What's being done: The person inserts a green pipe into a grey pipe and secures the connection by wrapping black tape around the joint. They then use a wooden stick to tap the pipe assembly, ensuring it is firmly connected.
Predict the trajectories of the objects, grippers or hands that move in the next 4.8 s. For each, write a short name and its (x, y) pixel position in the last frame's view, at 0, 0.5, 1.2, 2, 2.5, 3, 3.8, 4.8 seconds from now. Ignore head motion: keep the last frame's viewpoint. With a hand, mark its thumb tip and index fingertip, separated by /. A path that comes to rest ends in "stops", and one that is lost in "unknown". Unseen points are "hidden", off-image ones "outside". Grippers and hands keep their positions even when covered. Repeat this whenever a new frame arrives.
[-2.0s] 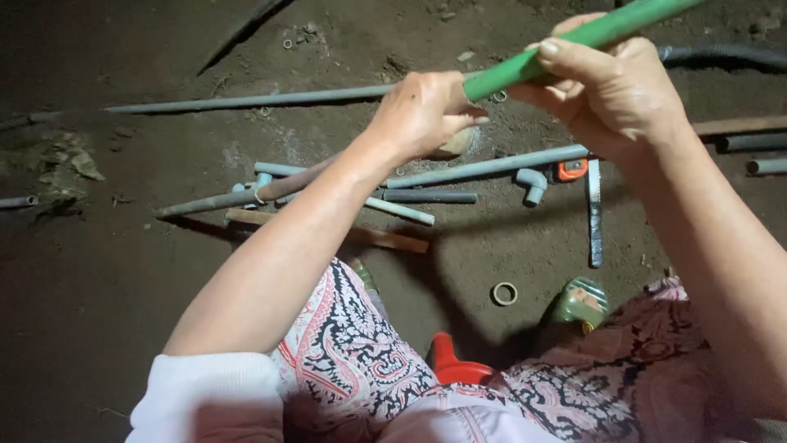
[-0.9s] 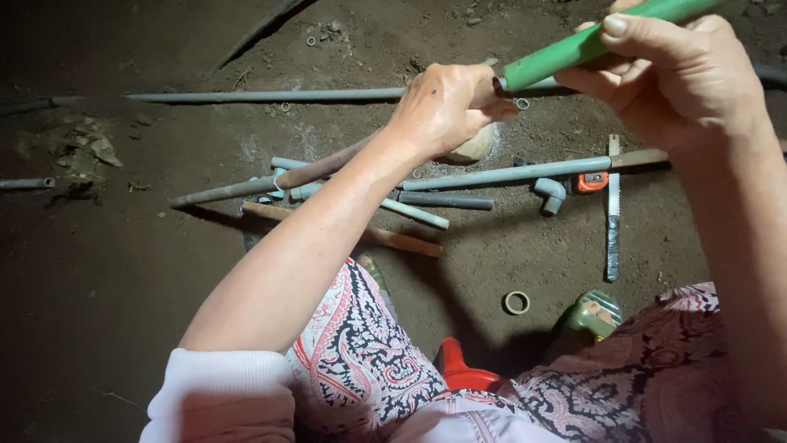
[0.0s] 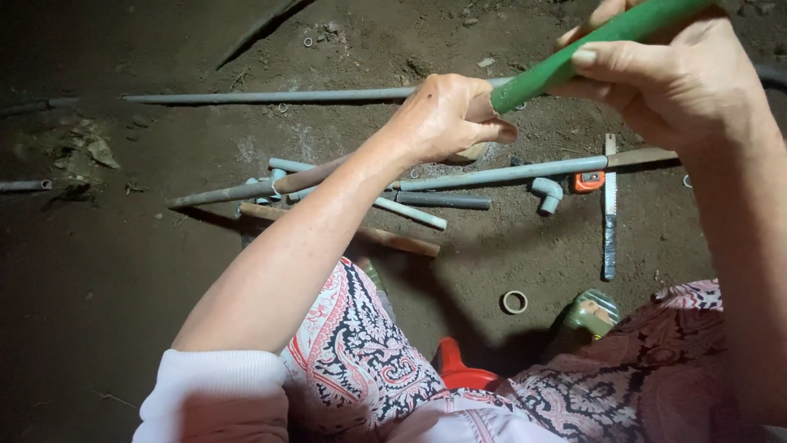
green pipe: (596, 44) (617, 52) (546, 48) (539, 67) (590, 49) (580, 58) (575, 64) (570, 73)
brownish-grey pipe: (314, 175) (315, 176) (403, 90) (356, 139) (323, 174) (323, 174) (324, 172) (310, 190)
left hand: (513, 138)/(486, 124) (517, 135)/(497, 111) (444, 105)/(430, 99) (475, 118)/(473, 100) (500, 123)/(485, 101) (504, 116)/(475, 105) (502, 125)/(470, 113) (509, 155)/(480, 143)
right hand: (582, 58)/(592, 28) (578, 63)/(598, 40) (553, 24)/(553, 27) (540, 56)/(511, 63) (566, 44)/(579, 56) (543, 57)/(555, 60) (534, 77)/(557, 59) (534, 91)/(543, 86)

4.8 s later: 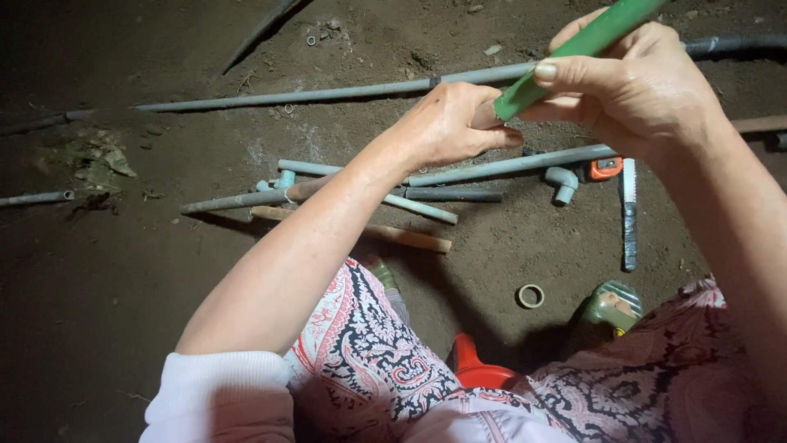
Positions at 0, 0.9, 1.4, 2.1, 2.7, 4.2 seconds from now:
green pipe: (578, 49) (584, 44) (589, 40) (608, 36) (674, 4) (670, 15)
brownish-grey pipe: (314, 188) (310, 189) (317, 186) (318, 181) (315, 163) (327, 153)
left hand: (517, 142)/(485, 131) (517, 142)/(496, 129) (516, 134)/(489, 129) (500, 121)/(489, 110) (488, 113)/(470, 97) (478, 96)/(477, 77)
right hand: (539, 72)/(550, 66) (543, 64)/(548, 61) (534, 66)/(550, 55) (528, 68)/(553, 46) (562, 38)/(564, 28) (542, 70)/(563, 42)

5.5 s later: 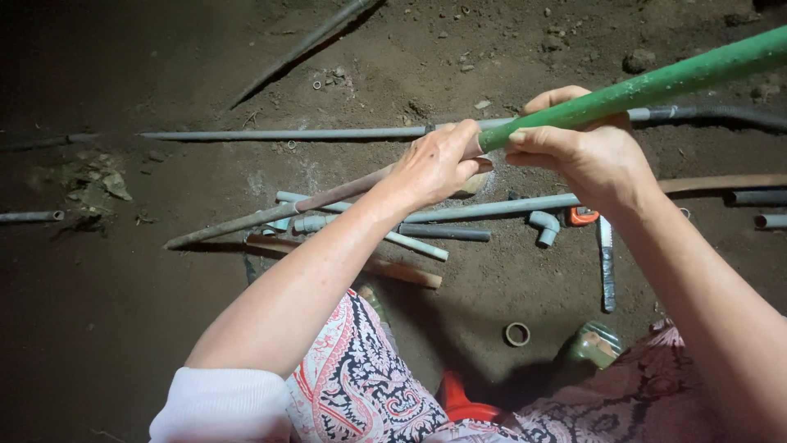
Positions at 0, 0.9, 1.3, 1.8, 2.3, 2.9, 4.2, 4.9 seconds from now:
green pipe: (633, 94) (659, 88) (662, 81) (641, 100) (649, 95) (635, 84) (614, 102) (585, 108)
brownish-grey pipe: (326, 198) (331, 199) (324, 207) (314, 209) (311, 207) (308, 214) (315, 208) (315, 209)
left hand: (478, 162)/(467, 148) (482, 174)/(475, 160) (491, 176)/(474, 160) (489, 171)/(479, 147) (492, 155)/(494, 128) (498, 144)/(488, 140) (473, 159)/(458, 148) (480, 161)/(454, 148)
right hand: (517, 136)/(534, 113) (507, 146)/(517, 127) (499, 142)/(510, 122) (500, 139)/(505, 126) (497, 135)/(501, 127) (545, 105)/(549, 82) (569, 96)/(582, 98) (530, 107)/(539, 113)

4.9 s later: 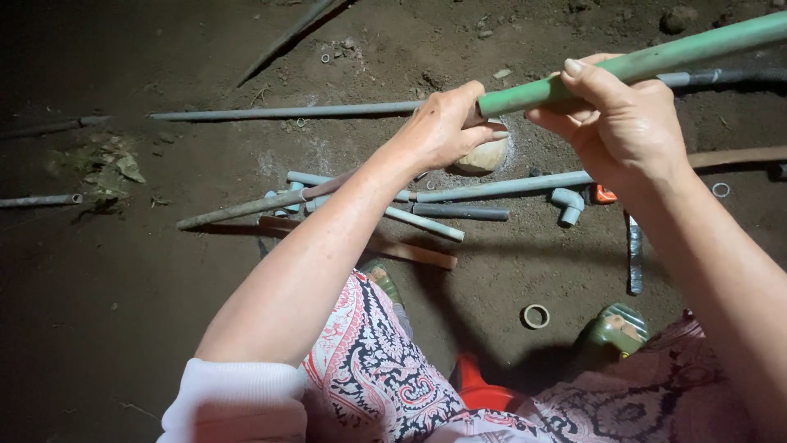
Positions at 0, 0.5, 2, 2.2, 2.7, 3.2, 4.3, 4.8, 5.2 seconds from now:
green pipe: (633, 66) (616, 67) (640, 73) (632, 72) (636, 72) (661, 83) (650, 80) (658, 97) (667, 81)
brownish-grey pipe: (326, 188) (331, 189) (339, 191) (340, 188) (342, 186) (338, 196) (336, 188) (326, 207) (329, 194)
left hand: (505, 133)/(476, 119) (502, 147)/(491, 127) (500, 149)/(486, 125) (482, 138)/(485, 116) (482, 139)/(484, 113) (503, 157)/(491, 130) (485, 144)/(487, 124) (506, 169)/(494, 161) (496, 161)/(496, 132)
right hand: (566, 67)/(576, 75) (552, 74)/(575, 75) (562, 85)/(569, 87) (562, 80)/(580, 80) (563, 79)/(577, 82) (557, 106)/(579, 96) (541, 98)/(531, 109) (543, 116)/(533, 136) (546, 102)/(535, 124)

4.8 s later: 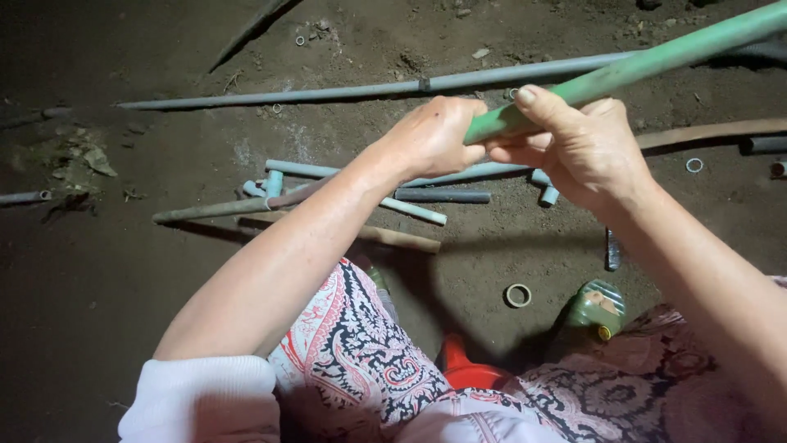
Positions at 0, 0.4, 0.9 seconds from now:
green pipe: (627, 70) (635, 54) (624, 54)
brownish-grey pipe: (301, 194) (304, 181) (310, 176)
left hand: (483, 150)/(471, 142) (473, 142)/(471, 112) (472, 131)/(466, 117)
right hand: (515, 94)/(507, 114) (518, 79)/(508, 102) (524, 78)/(520, 91)

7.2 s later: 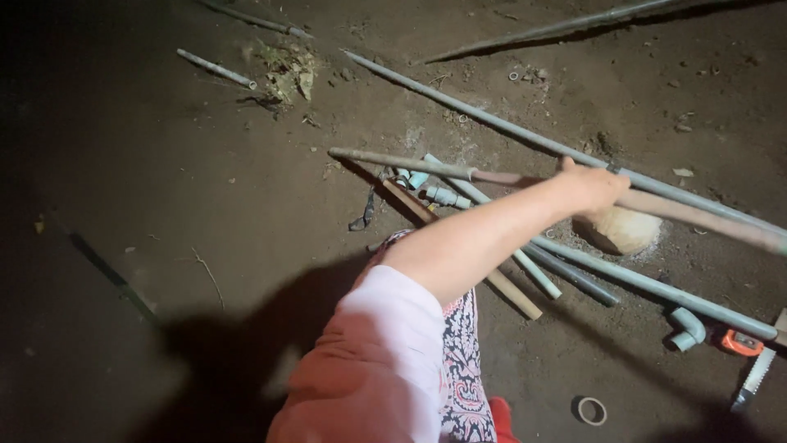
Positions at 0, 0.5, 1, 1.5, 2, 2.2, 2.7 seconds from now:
green pipe: hidden (680, 175) (667, 238) (669, 234) (625, 219) (652, 195) (673, 184)
brownish-grey pipe: (547, 186) (419, 110) (392, 172) (391, 156) (408, 154) (410, 156) (440, 157)
left hand: (601, 212)/(615, 196) (483, 133)/(479, 117) (590, 191)/(592, 189) (599, 233)/(628, 220) (561, 219)/(563, 208) (587, 197)/(593, 193) (632, 199)/(646, 187)

